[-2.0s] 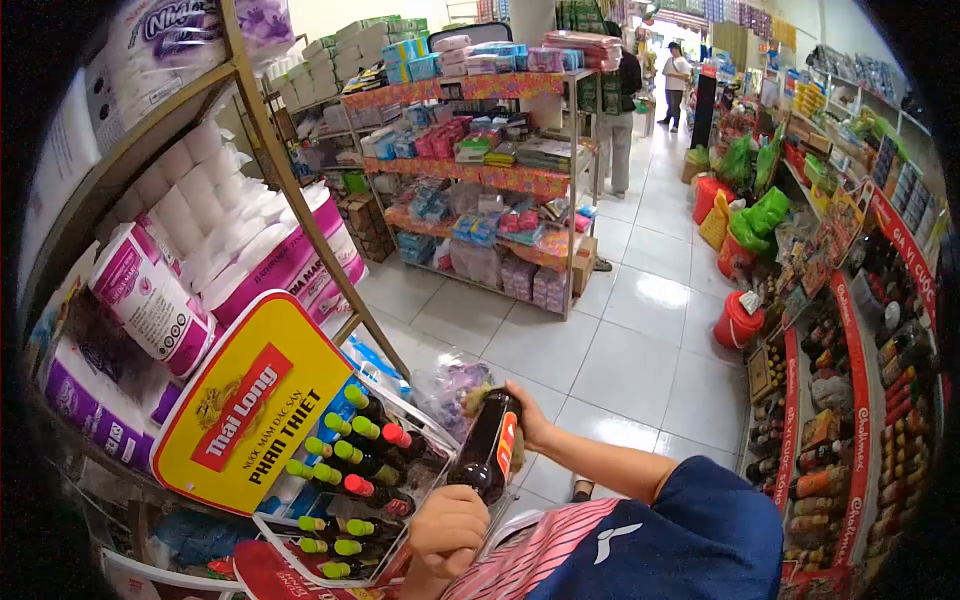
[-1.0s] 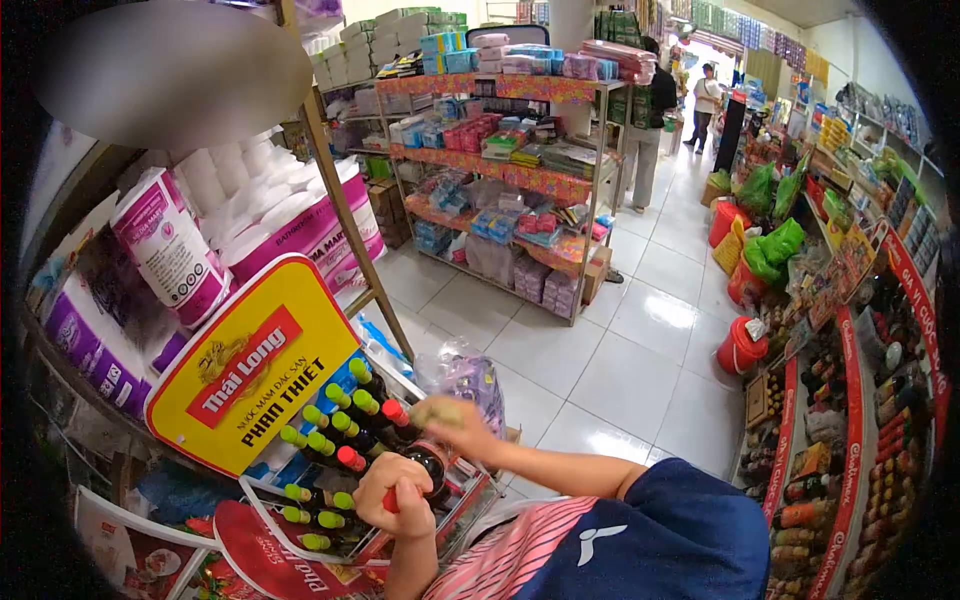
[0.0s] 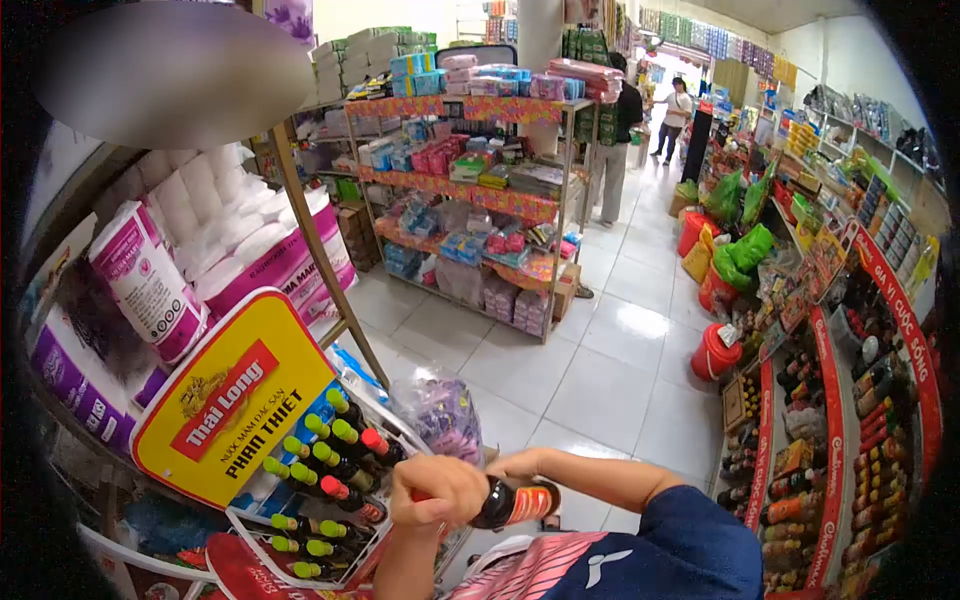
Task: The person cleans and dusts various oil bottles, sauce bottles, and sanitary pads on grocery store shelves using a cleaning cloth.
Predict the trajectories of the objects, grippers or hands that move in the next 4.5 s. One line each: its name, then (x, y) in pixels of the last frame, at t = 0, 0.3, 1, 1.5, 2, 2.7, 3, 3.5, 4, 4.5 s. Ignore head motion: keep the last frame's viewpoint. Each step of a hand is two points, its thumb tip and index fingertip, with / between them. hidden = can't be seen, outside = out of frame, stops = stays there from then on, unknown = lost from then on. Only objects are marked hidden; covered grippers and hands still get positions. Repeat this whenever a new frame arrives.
olive green cleaning cloth: (499, 474) (537, 449) (565, 356) (634, 347) (649, 340) (639, 307) (600, 348) (541, 398) (509, 440) (539, 396)
red-capped fish sauce bottle: (502, 502) (535, 441) (613, 327) (642, 310) (658, 305) (647, 280) (639, 319) (526, 371) (492, 398) (536, 406)
left hand: (442, 510)/(441, 517) (483, 487)/(479, 490) (656, 384)/(647, 380) (623, 264)/(628, 286) (639, 248)/(644, 270) (628, 247)/(633, 276) (599, 272)/(590, 320) (467, 316)/(460, 365) (502, 395)/(489, 408) (577, 445)/(569, 443)
right hand: (473, 465)/(464, 481) (531, 417)/(509, 429) (589, 354)/(571, 354) (629, 378)/(631, 338) (641, 353)/(655, 343) (641, 314)/(630, 283) (577, 363)/(547, 387) (515, 416)/(499, 440) (500, 403)/(480, 408) (534, 390)/(520, 400)

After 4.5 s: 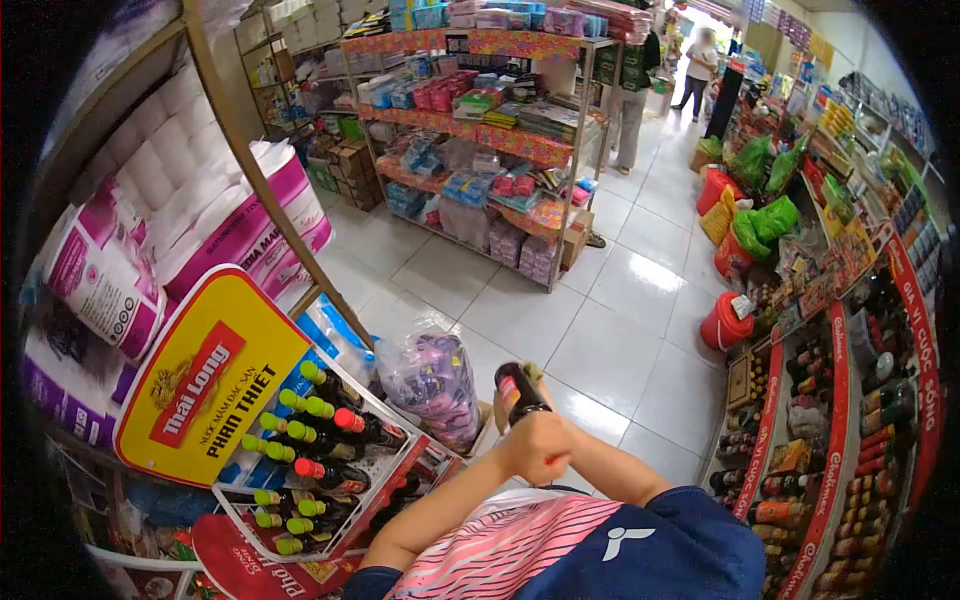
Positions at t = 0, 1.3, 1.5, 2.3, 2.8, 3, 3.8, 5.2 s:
olive green cleaning cloth: (531, 375) (437, 381) (445, 380) (490, 373) (479, 415) (468, 371) (478, 401) (409, 481)
red-capped fish sauce bottle: (521, 405) (484, 422) (471, 443) (488, 421) (470, 448) (454, 414) (445, 447) (291, 473)
left hand: (563, 456)/(553, 454) (503, 387)/(489, 407) (481, 393)/(487, 414) (491, 467)/(472, 423) (449, 502)/(474, 464) (458, 469)/(445, 429) (459, 482)/(435, 443) (350, 470)/(336, 462)
right hand: (527, 368)/(509, 379) (472, 444)/(462, 408) (470, 455)/(457, 414) (482, 386)/(490, 338) (469, 435)/(423, 369) (473, 387)/(458, 311) (462, 426)/(445, 426) (394, 452)/(379, 464)

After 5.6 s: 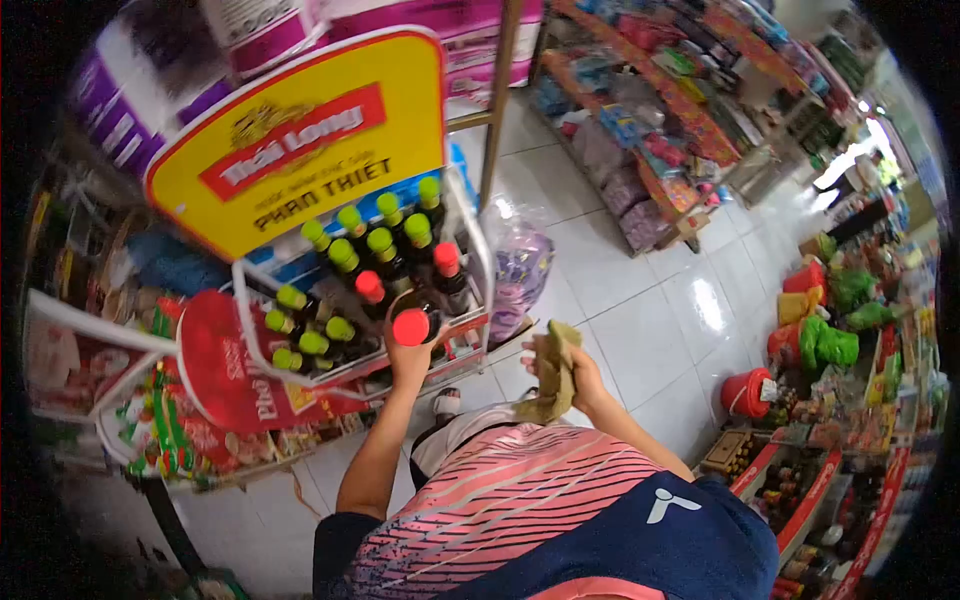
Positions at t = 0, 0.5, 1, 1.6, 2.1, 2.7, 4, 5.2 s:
olive green cleaning cloth: (550, 372) (564, 371) (546, 351) (358, 411) (359, 407) (347, 407) (705, 526) (685, 519)
red-capped fish sauce bottle: (413, 319) (418, 304) stops
red-capped fish sauce bottle: (375, 298) (375, 298) (375, 298) (375, 298) (353, 330) (397, 338) (692, 488) (698, 550)
left hand: (441, 330)/(412, 306) (446, 319)/(416, 296) (438, 338)/(416, 315) (353, 417)/(350, 404) (342, 389)/(333, 374) (341, 391)/(319, 370) (696, 547)/(731, 497) (661, 537)/(708, 512)
right hand: (562, 340)/(534, 336) (569, 347)/(546, 344) (544, 330)/(528, 329) (387, 324)/(381, 271) (355, 337)/(359, 314) (376, 369)/(393, 363) (745, 519)/(739, 521) outside

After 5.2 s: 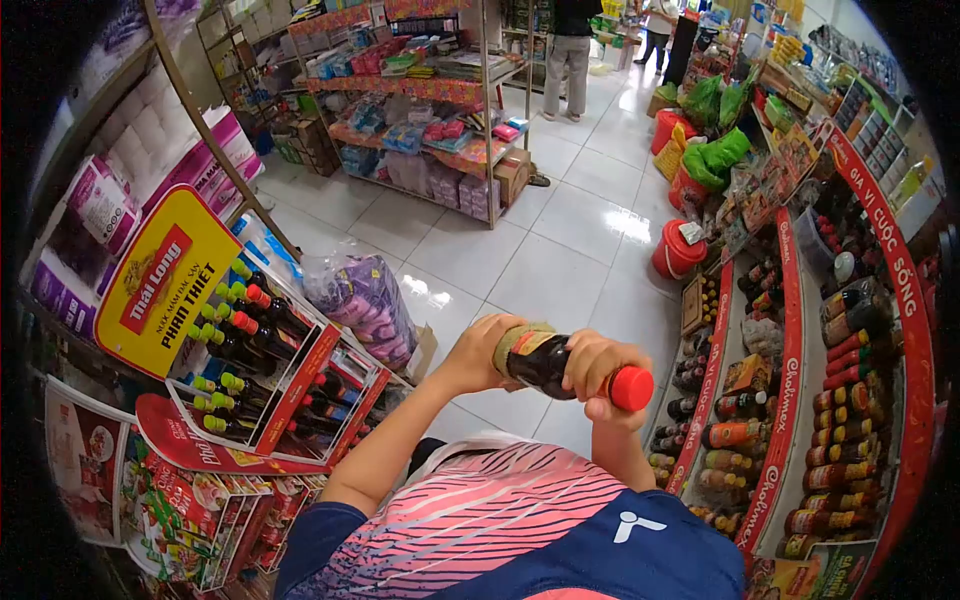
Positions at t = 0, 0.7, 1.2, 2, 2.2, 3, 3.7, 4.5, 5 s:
olive green cleaning cloth: (514, 346) (466, 389) (446, 352) (459, 354) (417, 353) (444, 309) (475, 347) (496, 375) (433, 304)
red-capped fish sauce bottle: (552, 364) (520, 368) (499, 360) (520, 347) (528, 334) (523, 347) (521, 348) (528, 331) (482, 299)
left hand: (520, 385)/(524, 320) (490, 397)/(465, 348) (476, 376)/(451, 329) (480, 380)/(470, 315) (403, 330)/(448, 320) (441, 296)/(441, 284) (472, 392)/(488, 324) (531, 372)/(526, 316) (428, 267)/(455, 238)
right hand: (585, 405)/(599, 392) (559, 354)/(580, 333) (526, 360)/(548, 350) (656, 411)/(605, 394) (684, 334)/(631, 343) (603, 299)/(583, 315) (612, 300)/(587, 316) (577, 256)/(566, 238) (502, 388)/(514, 310)

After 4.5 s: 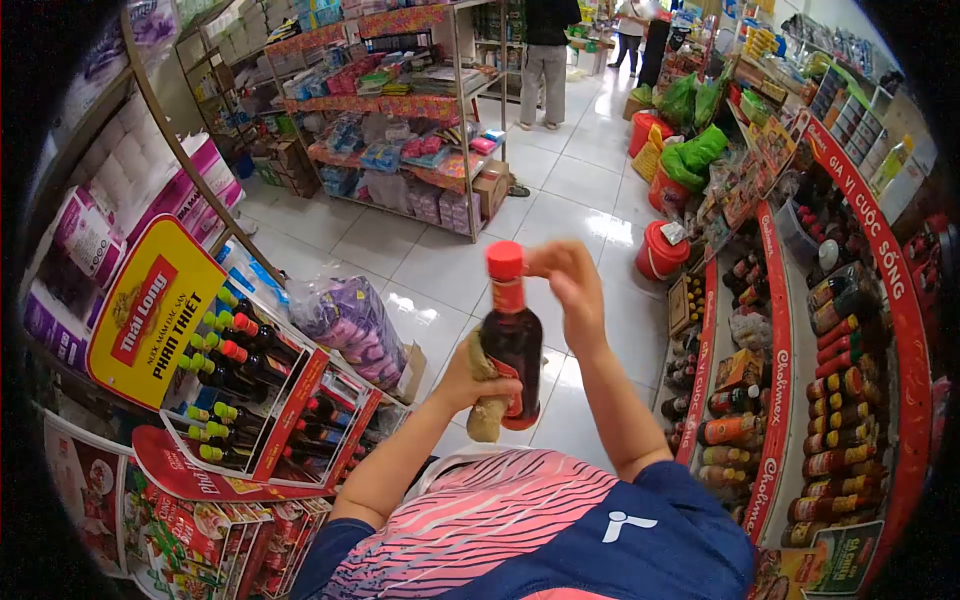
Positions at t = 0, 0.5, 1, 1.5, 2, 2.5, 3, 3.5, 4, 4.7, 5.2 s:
olive green cleaning cloth: (483, 393) (416, 327) (405, 296) (466, 243) (309, 329) (234, 391) (238, 406) (223, 424) (230, 445) (213, 421) (279, 370)
red-capped fish sauce bottle: (511, 348) (465, 321) (481, 343) (538, 293) (433, 359) (327, 359) (240, 383) (197, 388) (216, 384) (238, 384) (238, 384)
left hand: (517, 389)/(509, 333) (409, 292)/(434, 260) (415, 262)/(428, 228) (489, 204)/(479, 178) (316, 284)/(325, 290) (203, 365)/(228, 344) (223, 391)/(233, 382) (236, 421)/(212, 402) (221, 438)/(222, 440) (215, 421)/(210, 429) (240, 434)/(226, 426)
right hand: (553, 274)/(542, 255) (490, 406)/(496, 328) (520, 406)/(497, 360) (556, 370)/(552, 294) (491, 403)/(450, 376) (356, 391)/(325, 374) (262, 408)/(243, 372) (168, 378)/(175, 375) (194, 385)/(200, 379) (206, 414)/(189, 388) (285, 379)/(277, 362)

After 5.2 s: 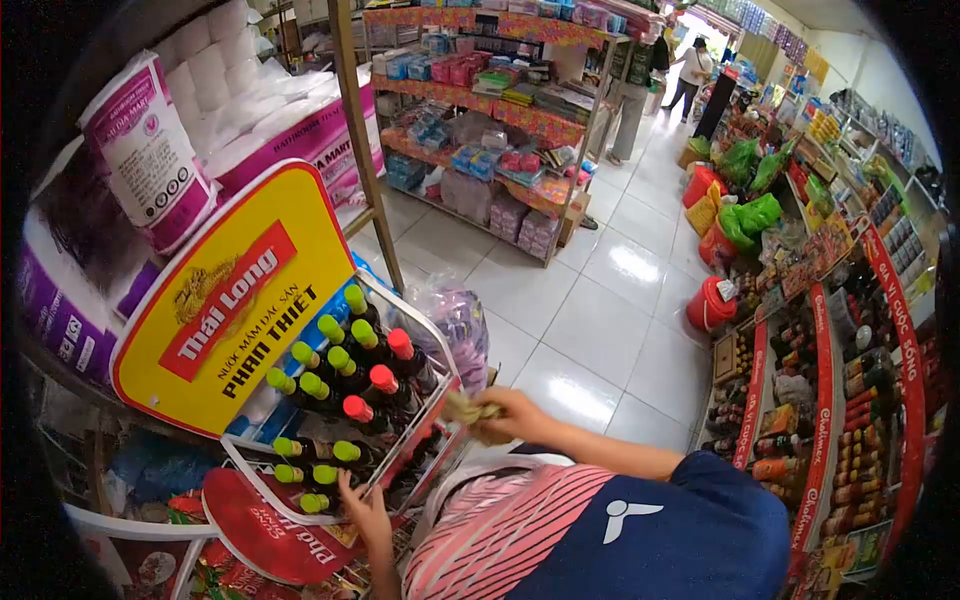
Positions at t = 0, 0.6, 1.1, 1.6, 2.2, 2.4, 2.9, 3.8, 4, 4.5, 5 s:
olive green cleaning cloth: (474, 414) (506, 407) (509, 396) (479, 384) (558, 366) (549, 407) (560, 399) (542, 417) (536, 423) (572, 354) (591, 332)
small green-capped sauce bottle: (363, 456) (366, 459) (345, 475) (434, 395) (519, 347) (554, 378) (557, 368) (554, 341) (565, 375) (547, 304) (545, 395)
left hand: (374, 484)/(345, 471) (378, 448)/(357, 447) (341, 450)/(330, 459) (453, 407)/(424, 371) (490, 310)/(504, 299) (462, 291)/(507, 305) (519, 367)/(529, 336) (584, 382)/(546, 331) (585, 395)/(555, 349) (500, 320)/(535, 323) (533, 351)/(559, 389)
right hand: (482, 426)/(472, 404) (513, 414)/(513, 394) (509, 394)/(498, 370) (447, 358)/(420, 343) (545, 366)/(528, 307) (581, 372)/(521, 363) (564, 352)/(532, 356) (549, 366)/(524, 373) (552, 362)/(532, 366) (540, 410)/(538, 387) (581, 351)/(577, 316)

